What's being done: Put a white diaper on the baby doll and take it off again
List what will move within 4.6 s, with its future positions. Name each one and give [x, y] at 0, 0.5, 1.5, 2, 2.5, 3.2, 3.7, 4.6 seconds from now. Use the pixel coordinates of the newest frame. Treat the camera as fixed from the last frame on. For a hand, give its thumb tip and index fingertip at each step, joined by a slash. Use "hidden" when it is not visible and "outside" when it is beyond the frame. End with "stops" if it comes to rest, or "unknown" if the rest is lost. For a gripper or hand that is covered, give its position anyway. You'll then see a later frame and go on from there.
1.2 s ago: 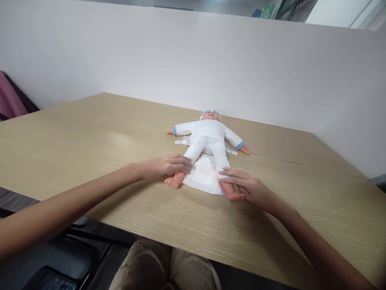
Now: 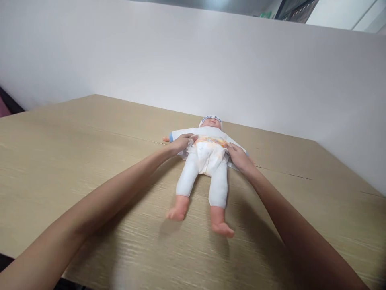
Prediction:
white diaper: [209, 155] [206, 174] [205, 180] [205, 180] [206, 180] [199, 176] [200, 178] [203, 176]
left hand: [204, 136]/[195, 142] [194, 143]/[191, 150] [232, 185]/[228, 166] [229, 183]/[228, 162] [215, 169]/[224, 153] [172, 168]/[167, 167] [189, 154]/[184, 161] [189, 152]/[186, 153]
right hand: [223, 141]/[221, 148] [231, 161]/[232, 171] [238, 185]/[245, 195] [221, 160]/[225, 167] [223, 182]/[217, 161] [186, 161]/[185, 157] [185, 164]/[189, 140] [202, 153]/[194, 143]

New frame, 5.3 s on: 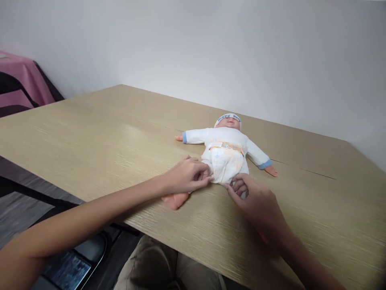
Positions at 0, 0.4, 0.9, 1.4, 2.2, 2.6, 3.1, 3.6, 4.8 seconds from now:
baby doll in white outfit: [224, 151] [224, 151] [224, 151] [224, 151] [224, 151] [224, 151] [225, 154] [262, 223] outside
white diaper: [224, 162] [224, 161] [225, 163] [224, 163] [224, 165] [224, 165] [224, 164] [282, 246] outside
left hand: [214, 180]/[205, 180] [219, 180]/[206, 177] [217, 179]/[212, 177] [216, 172]/[205, 161] [218, 169]/[218, 169] [212, 169]/[213, 167] [202, 143]/[198, 133] [202, 205]/[189, 190] outside
right hand: [227, 184]/[234, 187] [226, 184]/[229, 184] [225, 187]/[227, 184] [232, 179]/[241, 176] [231, 180]/[234, 183] [236, 188]/[235, 183] [251, 156]/[257, 146] [262, 181]/[253, 167] outside

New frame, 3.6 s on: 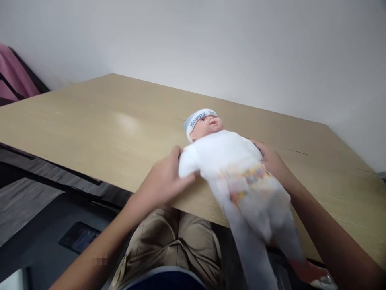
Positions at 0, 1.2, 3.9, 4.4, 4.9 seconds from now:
baby doll in white outfit: [241, 179] outside outside outside outside
white diaper: [258, 200] outside hidden hidden [189, 235]
left hand: [196, 172]/[185, 163] outside outside outside outside
right hand: [246, 155]/[239, 145] [211, 288]/[206, 287] unknown

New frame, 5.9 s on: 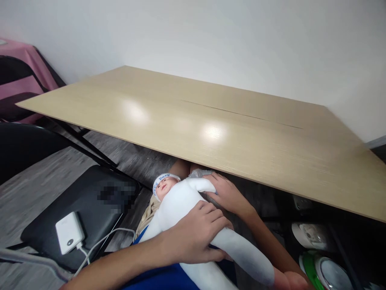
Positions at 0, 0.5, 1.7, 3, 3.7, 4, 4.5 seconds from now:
baby doll in white outfit: [193, 226] [188, 234] [222, 178] [221, 114] [223, 105] stops
left hand: [235, 263]/[233, 229] outside/[231, 262] [191, 152]/[191, 142] [202, 108]/[194, 103] [198, 101]/[195, 95] [194, 104]/[191, 97] [202, 149]/[203, 154]
right hand: [207, 189]/[201, 179] [202, 194]/[193, 182] [262, 160]/[265, 154] [243, 118]/[249, 121] [247, 113]/[252, 110] [248, 117]/[257, 112] [228, 185]/[228, 179]

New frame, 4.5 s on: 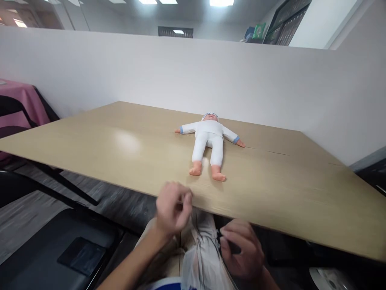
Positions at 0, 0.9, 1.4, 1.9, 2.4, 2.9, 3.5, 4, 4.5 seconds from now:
baby doll in white outfit: [209, 137] [209, 137] [209, 137] [209, 137] [209, 137] [209, 137] [208, 131] [208, 126] [207, 125]
white diaper: [203, 258] outside [202, 240] [203, 238] [200, 227] [199, 210] [202, 195] [207, 169] [204, 159]
left hand: [189, 193]/[190, 198] outside/[207, 266] [198, 241]/[199, 230] [195, 239]/[196, 234] [181, 199]/[181, 198] [197, 162]/[220, 168] [218, 144]/[228, 141] [220, 125]/[225, 116] [221, 124]/[225, 115]
right hand: [222, 235]/[220, 233] outside/[221, 272] [206, 245]/[205, 236] [224, 234]/[229, 220] [193, 196]/[193, 180] [194, 198]/[195, 179] [196, 182]/[195, 165] [199, 148]/[197, 143] [203, 137]/[202, 137]

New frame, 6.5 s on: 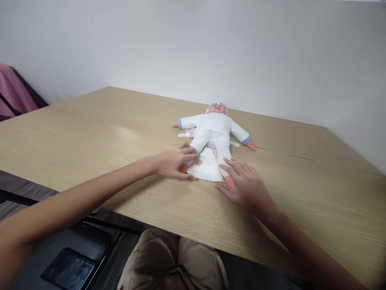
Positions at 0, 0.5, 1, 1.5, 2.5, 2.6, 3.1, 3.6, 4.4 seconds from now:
white diaper: [207, 164] [214, 149] [213, 134] [212, 149] [211, 154] [211, 154] [211, 152] stops
left hand: [193, 177]/[196, 165] [197, 140]/[200, 139] [210, 117]/[203, 121] [204, 124]/[201, 129] [234, 155]/[232, 143] [234, 155]/[233, 143] [231, 153]/[235, 136] [231, 153]/[236, 125] [184, 147]/[178, 147]
right hand: [217, 182]/[219, 167] [233, 151]/[230, 154] [225, 122]/[225, 128] [234, 128]/[233, 136] [237, 157]/[243, 164] [240, 155]/[245, 165] [225, 135]/[230, 144] [227, 158]/[224, 140] [196, 141]/[198, 139]

